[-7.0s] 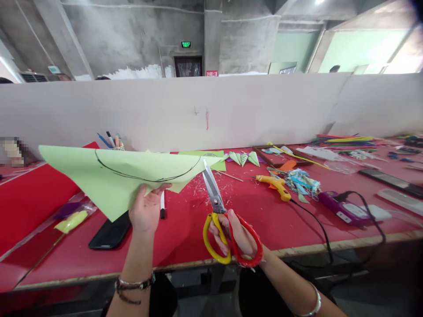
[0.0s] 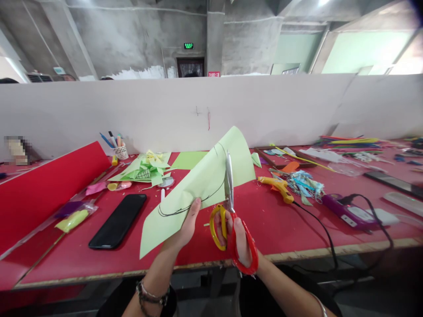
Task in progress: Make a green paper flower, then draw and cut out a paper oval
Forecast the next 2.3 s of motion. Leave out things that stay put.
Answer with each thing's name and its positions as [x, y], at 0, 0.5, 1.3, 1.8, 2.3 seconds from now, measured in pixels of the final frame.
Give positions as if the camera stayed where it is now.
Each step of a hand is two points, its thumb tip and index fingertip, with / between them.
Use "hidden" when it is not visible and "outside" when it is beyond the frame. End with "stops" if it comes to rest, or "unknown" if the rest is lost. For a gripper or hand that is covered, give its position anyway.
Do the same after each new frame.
left hand: [200, 199]/[196, 191] [201, 198]/[198, 190] [196, 199]/[195, 196] [191, 200]/[191, 193] [192, 203]/[190, 197]

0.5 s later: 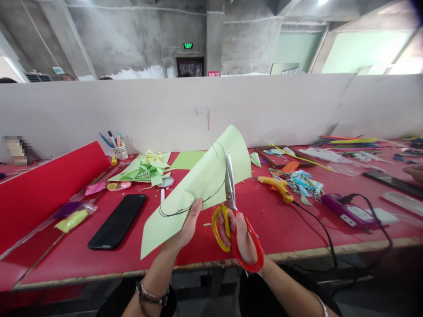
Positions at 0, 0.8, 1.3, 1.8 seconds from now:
left hand: [201, 198]/[198, 190] [196, 199]/[195, 196] [191, 200]/[190, 193] [191, 203]/[190, 197]

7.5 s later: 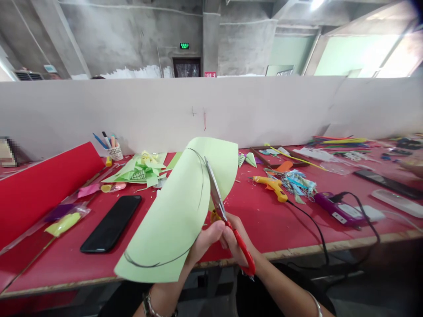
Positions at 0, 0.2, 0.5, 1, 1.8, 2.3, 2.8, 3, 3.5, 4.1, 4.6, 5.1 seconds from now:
light green paper with drawn oval: [178, 207] [179, 205] [187, 180] [185, 182] [191, 183] [199, 181] [206, 179] [205, 179] [200, 180] [195, 181] [190, 181] [186, 181]
scissors with red and yellow handles: [223, 217] [222, 217] [220, 219] [219, 214] [222, 215] [227, 211] [230, 207] [230, 207] [228, 205] stops
left hand: [221, 222]/[207, 199] [205, 203]/[199, 190] [172, 187]/[174, 183] [181, 189]/[184, 189] [191, 193]/[196, 199] [201, 195]/[206, 202] [200, 193]/[210, 204] [200, 192]/[211, 207] [194, 191]/[207, 205] [193, 193]/[206, 209] [189, 195]/[200, 210] [184, 197]/[190, 216]
right hand: [218, 224]/[219, 234] [218, 226]/[219, 234] [217, 228]/[219, 234] [224, 231]/[213, 233] [224, 220]/[213, 231] [228, 213]/[216, 227] [231, 212]/[219, 222] [232, 210]/[221, 223] [229, 211]/[219, 220] [229, 210]/[217, 219] [232, 207]/[218, 220] [229, 212]/[215, 219]

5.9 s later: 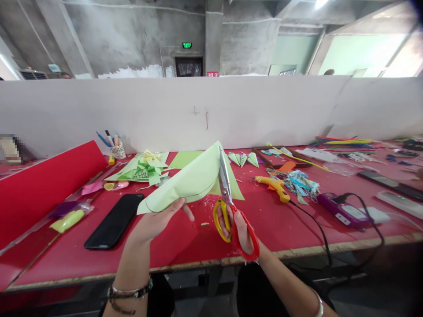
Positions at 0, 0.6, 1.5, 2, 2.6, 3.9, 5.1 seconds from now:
light green paper with drawn oval: [188, 180] [186, 182] [179, 184] [175, 182] [164, 175] [172, 178] [170, 181]
left hand: [187, 197]/[191, 217] [184, 199]/[188, 222] [173, 202]/[176, 222] [171, 198]/[172, 203] [149, 179]/[142, 170] [161, 187]/[154, 179] [157, 192]/[153, 183]
right hand: [233, 210]/[220, 219] [232, 210]/[219, 217] [232, 207]/[222, 221] [230, 207]/[221, 224] [228, 218]/[222, 229] [231, 214]/[220, 221] [234, 212]/[218, 222]

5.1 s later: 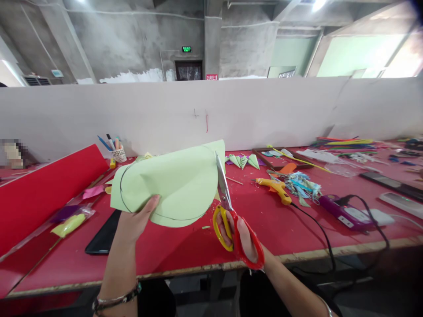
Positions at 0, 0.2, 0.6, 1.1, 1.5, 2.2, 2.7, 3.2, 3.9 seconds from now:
light green paper with drawn oval: [171, 185] [171, 186] [167, 186] [166, 191] [162, 193] [162, 197] [163, 195] [165, 204] [166, 197]
left hand: [158, 196]/[154, 186] [158, 195]/[156, 187] [155, 197]/[151, 186] [153, 200]/[149, 188] [149, 200]/[144, 189] [151, 206]/[144, 191] [150, 206]/[147, 195] [147, 209]/[143, 201] [144, 202]/[140, 190]
right hand: [235, 216]/[219, 226] [236, 214]/[219, 226] [236, 212]/[225, 229] [237, 214]/[224, 227] [238, 213]/[229, 231] [240, 211]/[229, 231] [241, 216]/[227, 230] [244, 216]/[236, 232] [239, 213]/[238, 233]

